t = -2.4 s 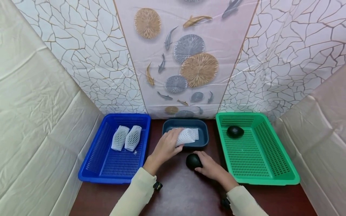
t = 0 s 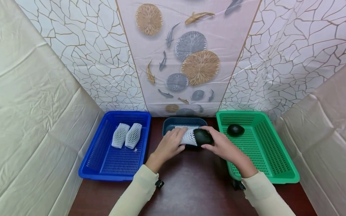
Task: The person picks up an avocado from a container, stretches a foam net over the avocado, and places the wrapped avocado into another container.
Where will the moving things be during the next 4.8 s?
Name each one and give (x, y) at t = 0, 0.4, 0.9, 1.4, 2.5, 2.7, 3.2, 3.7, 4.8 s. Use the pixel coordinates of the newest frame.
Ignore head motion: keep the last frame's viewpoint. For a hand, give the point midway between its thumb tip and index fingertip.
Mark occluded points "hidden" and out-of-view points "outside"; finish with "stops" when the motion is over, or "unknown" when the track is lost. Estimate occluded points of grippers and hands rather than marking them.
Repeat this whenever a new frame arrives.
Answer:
dark avocado: (203, 137) (201, 137) (201, 138) (200, 140) (198, 142) (199, 143) (198, 143) (191, 142) (193, 143)
white foam net sleeve: (188, 137) (189, 138) (191, 139) (193, 141) stops
left hand: (190, 135) (190, 135) (192, 136) (196, 139) (200, 140) (200, 141) (201, 140) (193, 142) (196, 142)
right hand: (204, 136) (202, 136) (202, 137) (202, 139) (200, 141) (199, 143) (201, 140) (206, 139) (198, 141)

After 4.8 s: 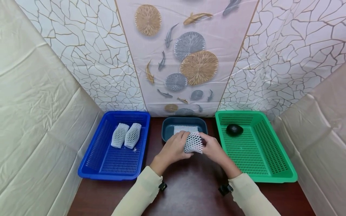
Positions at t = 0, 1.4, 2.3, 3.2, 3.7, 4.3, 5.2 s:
dark avocado: (192, 143) (154, 127) (131, 131) (116, 142) (114, 151) (114, 154) (112, 156)
white foam net sleeve: (193, 143) (158, 125) (136, 129) (119, 139) (117, 149) (116, 151) (114, 157)
left hand: (195, 142) (160, 125) (135, 131) (118, 143) (116, 150) (116, 151) (119, 143)
right hand: (197, 140) (180, 141) (154, 152) (147, 158) stops

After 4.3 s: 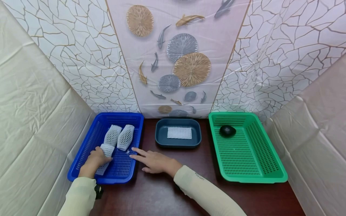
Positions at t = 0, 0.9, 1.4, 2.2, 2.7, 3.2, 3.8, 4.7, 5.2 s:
white foam net sleeve: (106, 154) (102, 160) stops
left hand: (109, 154) (111, 146) (120, 135) (141, 127) (160, 131) (173, 136) (177, 142) (176, 144) (175, 144)
right hand: (140, 162) (140, 162) (148, 156) (181, 139) (199, 136) (213, 133) (223, 130) (228, 129) (229, 130)

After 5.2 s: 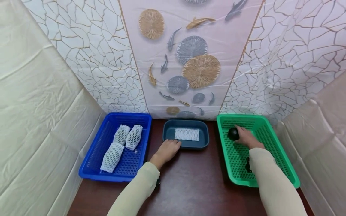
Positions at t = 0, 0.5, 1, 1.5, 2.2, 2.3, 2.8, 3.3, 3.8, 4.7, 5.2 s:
dark avocado: (234, 134) (233, 134) (233, 135) (234, 132) (231, 129) (231, 130) (227, 133) (209, 144) (196, 155) (192, 164) (192, 165)
right hand: (237, 133) (237, 133) (237, 134) (236, 131) (233, 128) (233, 128) (228, 131) (211, 142) (199, 153) (195, 162) (195, 163)

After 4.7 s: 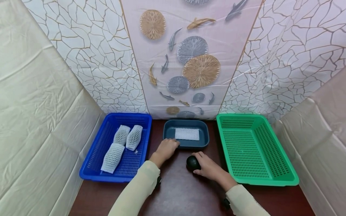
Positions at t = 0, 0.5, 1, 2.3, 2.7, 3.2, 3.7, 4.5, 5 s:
left hand: (181, 145) (181, 145) (181, 145) (186, 138) (189, 135) (188, 134) (188, 137) (189, 133) (187, 127)
right hand: (195, 161) (195, 162) (196, 161) (200, 144) (199, 135) (198, 132) (198, 132) (199, 133) (202, 130)

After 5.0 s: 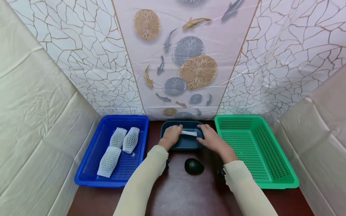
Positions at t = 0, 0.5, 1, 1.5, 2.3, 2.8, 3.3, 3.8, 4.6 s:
white foam net sleeve: (188, 133) (187, 129) (188, 129) (191, 132) (197, 136) (197, 139) (192, 139) (192, 141) (198, 142)
left hand: (184, 129) (181, 129) (182, 128) (185, 131) (198, 132) (197, 131) (193, 128) (194, 130) (198, 137)
right hand: (200, 131) (204, 130) (203, 131) (204, 133) (204, 136) (203, 139) (203, 145) (203, 144) (203, 141)

